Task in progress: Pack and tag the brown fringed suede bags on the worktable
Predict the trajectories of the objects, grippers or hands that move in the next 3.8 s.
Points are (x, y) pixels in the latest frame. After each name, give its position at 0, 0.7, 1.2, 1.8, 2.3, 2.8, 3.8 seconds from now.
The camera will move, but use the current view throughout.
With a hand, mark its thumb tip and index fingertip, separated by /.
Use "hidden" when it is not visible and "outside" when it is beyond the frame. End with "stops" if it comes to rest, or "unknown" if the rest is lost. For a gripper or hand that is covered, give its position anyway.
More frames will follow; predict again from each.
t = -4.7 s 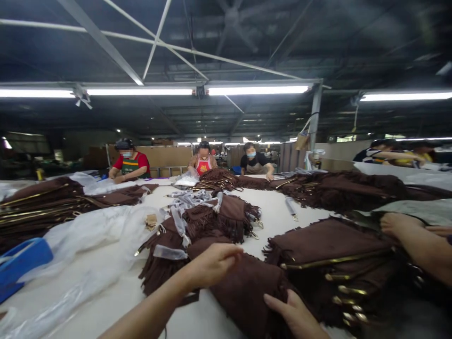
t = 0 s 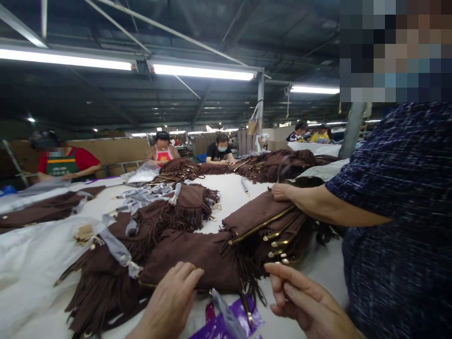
brown fringed suede bag: (198, 264) (199, 262) (205, 262) (206, 268) (201, 267) (198, 266) (206, 252)
left hand: (195, 294)/(208, 286) (195, 258)/(194, 266) (194, 253)/(193, 263) (195, 244)/(193, 257) (170, 259)/(170, 261) (169, 253)/(172, 249) (165, 254)/(169, 251)
right hand: (283, 286)/(269, 273) (214, 302)/(204, 304) (239, 298)/(226, 302) (213, 307)/(202, 320) (195, 264)/(192, 272) (189, 264)/(189, 271) (168, 257)/(171, 260)

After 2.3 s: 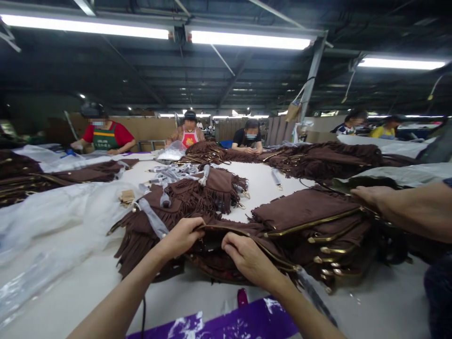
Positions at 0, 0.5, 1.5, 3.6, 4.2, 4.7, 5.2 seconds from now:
brown fringed suede bag: (230, 250) (224, 246) (232, 236) (230, 241) (243, 246) (245, 248) (239, 248)
plastic-wrapped coiled strap with gold clasp: hidden (207, 247) hidden (164, 271) (177, 275) (172, 285) (155, 291)
left hand: (202, 236)/(202, 238) (200, 229)/(202, 226) (196, 230)/(199, 227) (185, 225)/(191, 224) (191, 237)/(195, 213) (195, 246)/(198, 215) (194, 237)/(202, 239)
right hand: (229, 246)/(225, 253) (221, 244)/(220, 251) (199, 233)/(200, 236) (195, 258)/(202, 271) (199, 258)/(208, 265) (198, 260)/(210, 267) (199, 262)/(198, 267)

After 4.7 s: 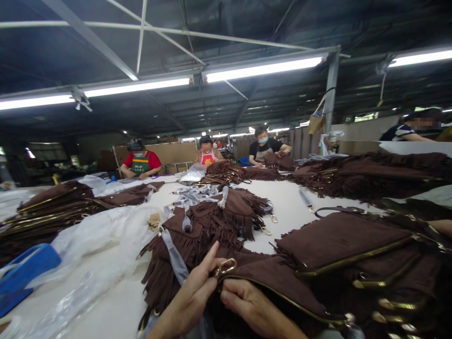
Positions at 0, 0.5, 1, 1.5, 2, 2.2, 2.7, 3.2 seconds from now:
brown fringed suede bag: (272, 287) (266, 286) (260, 290) (249, 287) stops
plastic-wrapped coiled strap with gold clasp: (194, 322) (179, 326) (174, 338) (173, 331) (173, 335) (172, 333) (174, 333) (175, 337)
left hand: (216, 279)/(218, 243) (216, 268)/(224, 270) (228, 289)/(227, 310) (228, 302)/(227, 304) (227, 310)/(229, 323) (227, 312)/(227, 323) (232, 315)/(231, 331) (231, 315)/(229, 331)
right hand: (220, 296)/(233, 306) (221, 298)/(221, 304) (241, 303)/(240, 316) (234, 298)/(238, 310) (238, 314)/(241, 327) (236, 313)/(239, 325) (234, 315)/(240, 331) (235, 322)/(243, 338)

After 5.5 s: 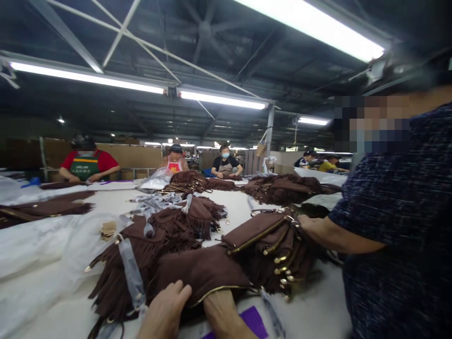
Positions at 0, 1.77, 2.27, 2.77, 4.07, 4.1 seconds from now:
brown fringed suede bag: (201, 273) hidden hidden (202, 294) stops
brown cardboard hang tag with string: hidden (93, 236) (108, 255) (137, 290) outside outside
left hand: (172, 307)/(189, 297) (105, 249)/(111, 248) (121, 230)/(120, 231) (152, 229)/(151, 245) (178, 307)/outside (180, 308)/outside

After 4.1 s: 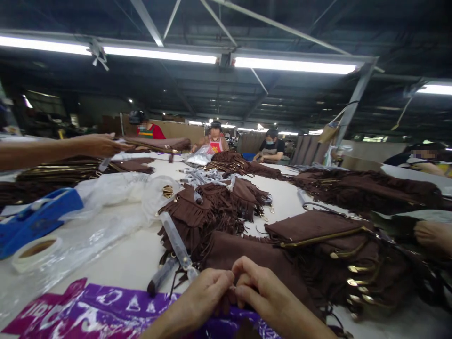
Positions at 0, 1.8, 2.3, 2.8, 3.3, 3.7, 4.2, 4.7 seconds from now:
brown fringed suede bag: (258, 266) hidden (268, 273) (255, 269) (257, 266) (259, 265) (257, 263) (265, 266)
brown cardboard hang tag with string: (247, 331) hidden (247, 303) stops
right hand: (240, 292)/(235, 289) outside (242, 286)/(243, 297) (227, 279)/(229, 288) (224, 269)/(225, 277) (221, 280)/(219, 274) (208, 273)/(219, 277) (213, 276)/(216, 274)

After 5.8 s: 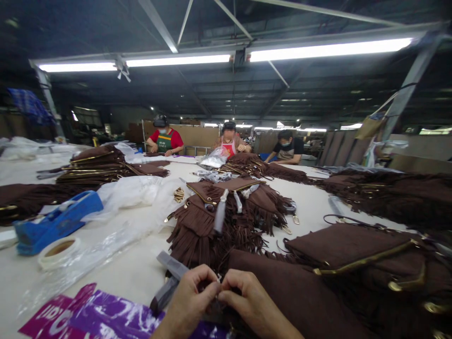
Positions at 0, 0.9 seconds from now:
left hand: (223, 284)/(217, 293) (209, 274)/(205, 289)
right hand: (223, 296)/(227, 305) (235, 286)/(230, 278)

